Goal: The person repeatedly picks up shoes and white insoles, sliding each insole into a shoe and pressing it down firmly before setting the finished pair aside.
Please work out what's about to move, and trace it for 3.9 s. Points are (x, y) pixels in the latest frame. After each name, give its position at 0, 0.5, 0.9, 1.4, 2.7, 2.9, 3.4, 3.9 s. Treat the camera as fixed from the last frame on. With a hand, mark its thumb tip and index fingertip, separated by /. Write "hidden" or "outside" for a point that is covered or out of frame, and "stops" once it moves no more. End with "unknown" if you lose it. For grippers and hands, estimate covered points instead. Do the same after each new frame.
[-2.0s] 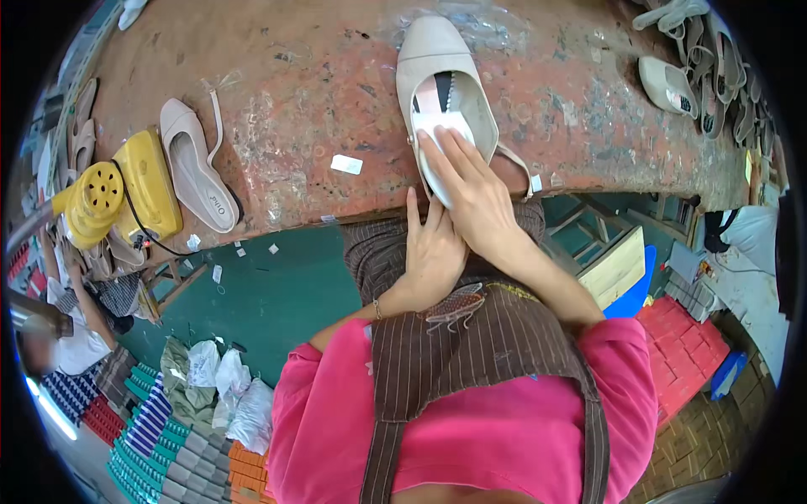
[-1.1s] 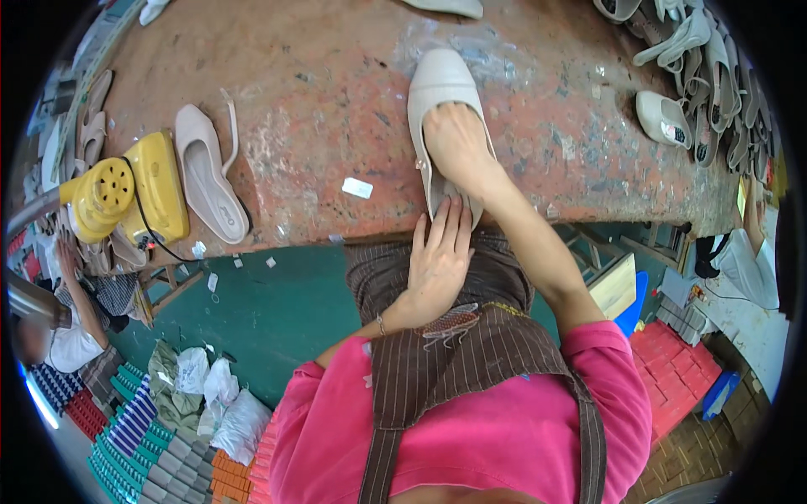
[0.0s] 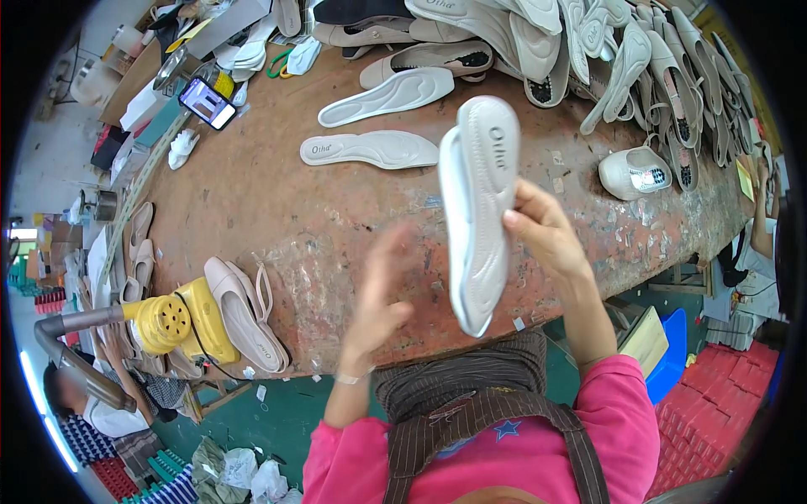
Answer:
beige slingback shoe: (426, 62) (426, 62) (417, 130) (393, 297) (392, 306) (394, 298) (407, 280) (412, 275)
white insole: (454, 227) (638, 253) (602, 262) (486, 255) (400, 301) (401, 292) (407, 302) (416, 292)
white insole: (485, 208) (581, 197) (520, 216) stops
left hand: (408, 304)/(401, 229) (496, 80)/(473, 89) (416, 156)/(425, 165) (337, 317)/(328, 314) (337, 328)/(338, 332) (353, 339)/(352, 345) (447, 360)/(428, 327) (448, 348)/(430, 324)
right hand: (502, 213)/(489, 198) (651, 230)/(627, 215) (604, 230)/(607, 208) (491, 287)/(492, 234) (393, 330)/(368, 330) (402, 312)/(388, 308) (416, 320)/(398, 293) (400, 281)/(397, 250)

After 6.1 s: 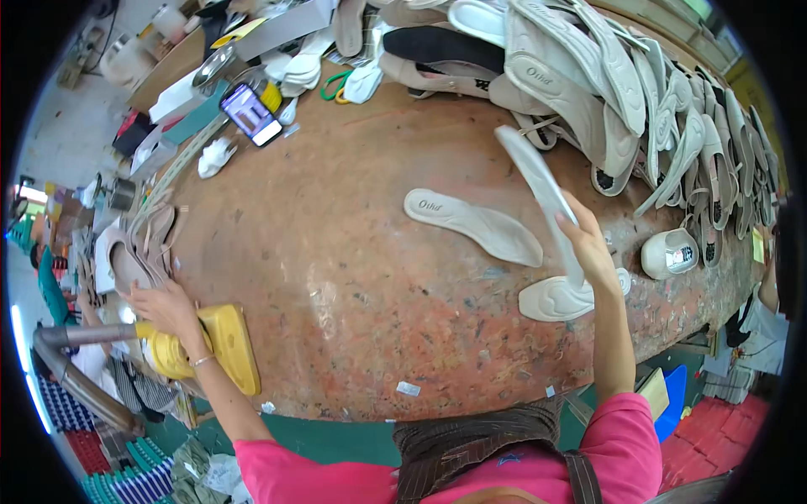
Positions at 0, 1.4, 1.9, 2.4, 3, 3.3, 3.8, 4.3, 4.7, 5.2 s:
beige slingback shoe: (159, 242) (201, 270) stops
beige slingback shoe: (141, 249) (186, 268) stops
beige slingback shoe: (124, 262) (169, 264) stops
beige slingback shoe: (441, 81) (448, 351) (437, 359) (440, 359) (457, 343) (460, 333) (466, 327) (466, 320) (453, 323) (306, 321)
white insole: (542, 202) (517, 338) (452, 339) (457, 343) (465, 329) (462, 359) (467, 332) (469, 330) (453, 330) (311, 334)
left hand: (169, 272)/(146, 275) (378, 374)/(358, 365) (390, 373)/(373, 362) (384, 364)/(378, 363) (417, 386)/(413, 393) (482, 413)/(472, 392) (480, 406)/(474, 380) (482, 405)/(472, 381) (470, 386)/(457, 371) (420, 241)/(394, 205)
right hand: (549, 223)/(541, 193) (515, 363)/(514, 329) (420, 372)/(405, 367) (426, 375)/(407, 367) (456, 335)/(447, 322) (475, 383)/(471, 368) (458, 353)/(458, 330) (447, 338)/(453, 304) (459, 356)/(450, 343) (592, 317)/(588, 285)

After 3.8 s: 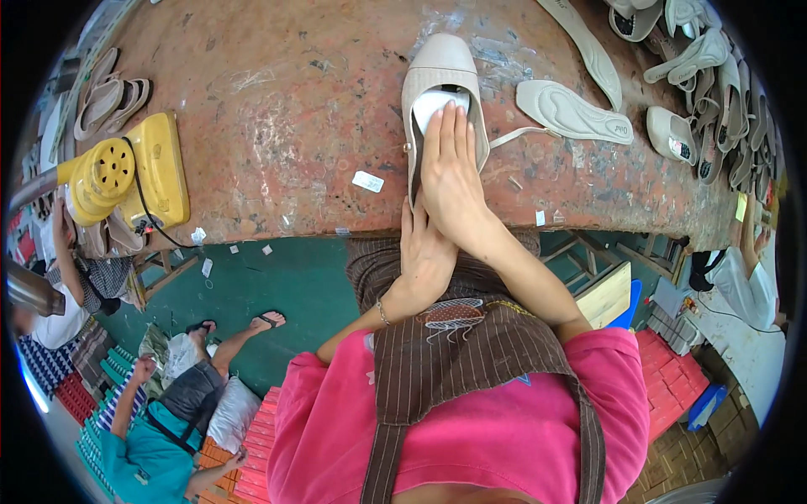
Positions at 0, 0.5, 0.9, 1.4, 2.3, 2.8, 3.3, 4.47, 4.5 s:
beige slingback shoe: (445, 120) (444, 116) (429, 117) (247, 115) stops
beige slingback shoe: hidden hidden hidden outside outside (431, 158) (427, 159) (458, 133) (457, 132)
white insole: (574, 113) (574, 113) (574, 113) (569, 127) (601, 183) (447, 161) (425, 159) (456, 150) (454, 149)
white insole: (443, 132) (443, 134) (426, 129) (249, 127) stops
left hand: (452, 229)/(448, 191) (455, 229)/(446, 191) (444, 195)/(431, 171) (404, 1)/outside (450, 217)/(454, 212) (361, 164)/(334, 137) (353, 150)/(342, 143) (460, 241)/(461, 203) (461, 240)/(461, 203)
right hand: (433, 145)/(437, 114) (420, 129)/(433, 87) (437, 145)/(427, 126) (589, 154)/(589, 116) (617, 166)/(601, 129) (411, 175)/(397, 150) (391, 171)/(375, 154) (453, 148)/(453, 121) (450, 140)/(451, 112)

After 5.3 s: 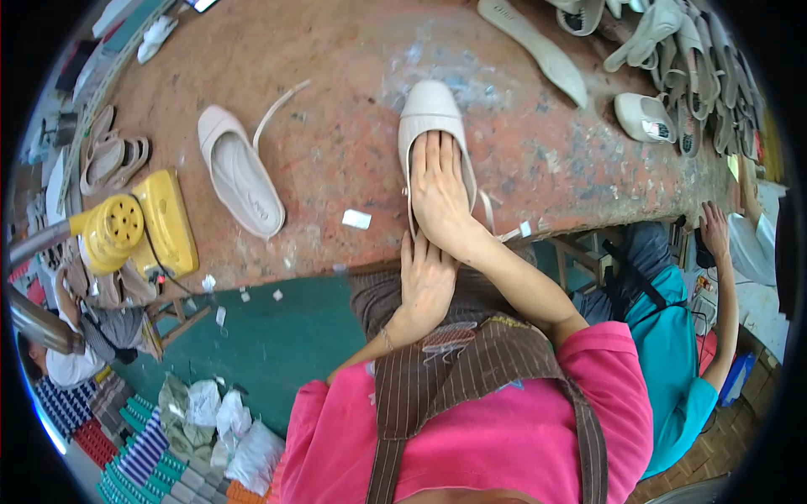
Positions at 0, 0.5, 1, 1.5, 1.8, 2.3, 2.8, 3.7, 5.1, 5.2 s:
beige slingback shoe: (436, 164) (365, 120) (222, 155) (226, 163) stops
beige slingback shoe: hidden outside (513, 45) (416, 100) (413, 108) (402, 200) (391, 203) (407, 188) (428, 161) (432, 164)
white insole: (436, 179) (362, 137) (224, 168) (231, 178) stops
white insole: (536, 48) (536, 48) (536, 48) (531, 47) (545, 93) (454, 190) (402, 202) (413, 183) (432, 178) (436, 179)
white insole: hidden outside (509, 5) (371, 52) (272, 103) stops
left hand: (454, 260)/(446, 228) (384, 201)/(374, 207) (277, 183)/(254, 175) (405, 122)/(351, 77) (383, 137)/(374, 108) (354, 243)/(315, 217) (344, 226)/(321, 217) (358, 233)/(355, 240) (456, 265)/(447, 233) (457, 262)/(446, 227)
right hand: (417, 166)/(423, 135) (529, 69)/(534, 51) (488, 83)/(500, 67) (511, 50)/(530, 25) (538, 73)/(533, 54) (445, 205)/(430, 169) (374, 226)/(357, 215) (413, 161)/(410, 139) (416, 167)/(416, 137) (418, 166)/(420, 146)

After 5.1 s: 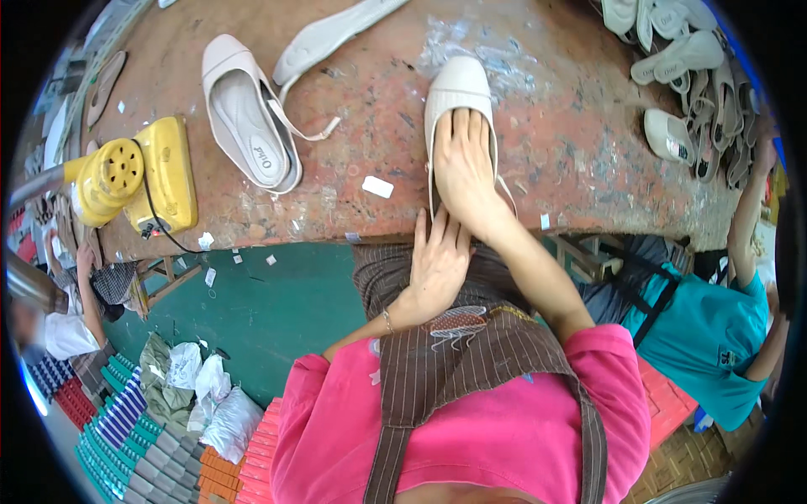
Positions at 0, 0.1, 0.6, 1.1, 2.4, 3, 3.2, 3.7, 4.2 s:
beige slingback shoe: (265, 123) (265, 123) (265, 123) (251, 98) (100, 114) stops
beige slingback shoe: (246, 111) (246, 111) (246, 111) (236, 101) (116, 111) stops
beige slingback shoe: (462, 139) (463, 142) (333, 68) (222, 110) (146, 97) stops
beige slingback shoe: hidden hidden outside outside (445, 176) (428, 171) (426, 171) (429, 171) (449, 142)
white insole: (462, 156) (464, 158) (326, 86) (227, 121) hidden hidden hidden hidden hidden
white insole: (334, 34) (334, 34) (334, 34) outside (595, 177) (428, 171) (426, 170) (427, 171) (457, 174)
left hand: (470, 248)/(467, 214) (472, 245)/(467, 208) (364, 173)/(352, 163) (288, 150)/(265, 157) (397, 166)/(402, 141) (362, 190)/(342, 174) (359, 186)/(343, 175) (345, 176)/(346, 177) (463, 235)/(450, 226)
right hand: (446, 143)/(451, 113) (447, 143)/(452, 122) (521, 41)/(505, 35) outside (568, 162)/(552, 121) (391, 196)/(378, 182) (392, 196)/(377, 183) (411, 203)/(387, 189) (477, 164)/(475, 135)

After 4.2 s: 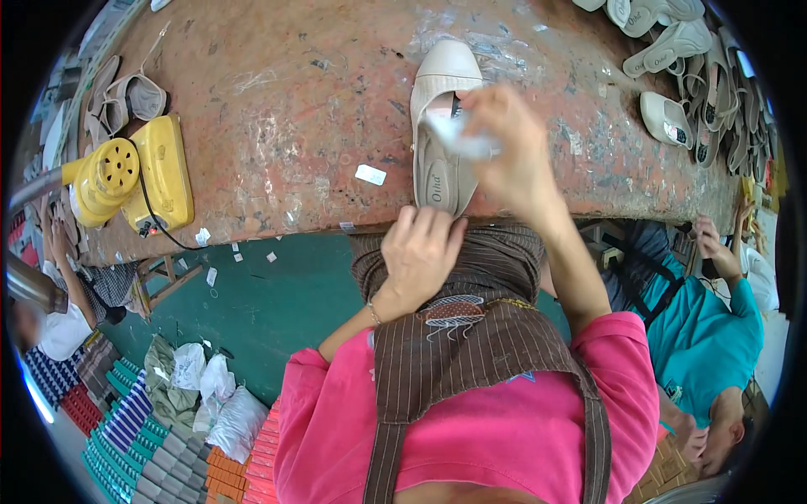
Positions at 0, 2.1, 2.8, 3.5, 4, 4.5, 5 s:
beige slingback shoe: (445, 126) (171, 61) stops
beige slingback shoe: (664, 118) (614, 114) (424, 137) (452, 164) (431, 170) (417, 172) (407, 189)
white insole: hidden outside outside (453, 101) stops
white insole: hidden hidden hidden (598, 65) (521, 91) (407, 100) (458, 128)
left hand: (462, 222)/(448, 212) (219, 100)/(180, 91) (381, 161)/(387, 105) (428, 154)/(422, 123) (435, 180)/(397, 154) (397, 179)/(357, 174) (383, 201)/(345, 181)
right hand: (474, 148)/(471, 118) (591, 128)/(592, 117) outside (404, 3)/outside (383, 99)/(360, 87) (396, 144)/(366, 131) (477, 137)/(455, 121)

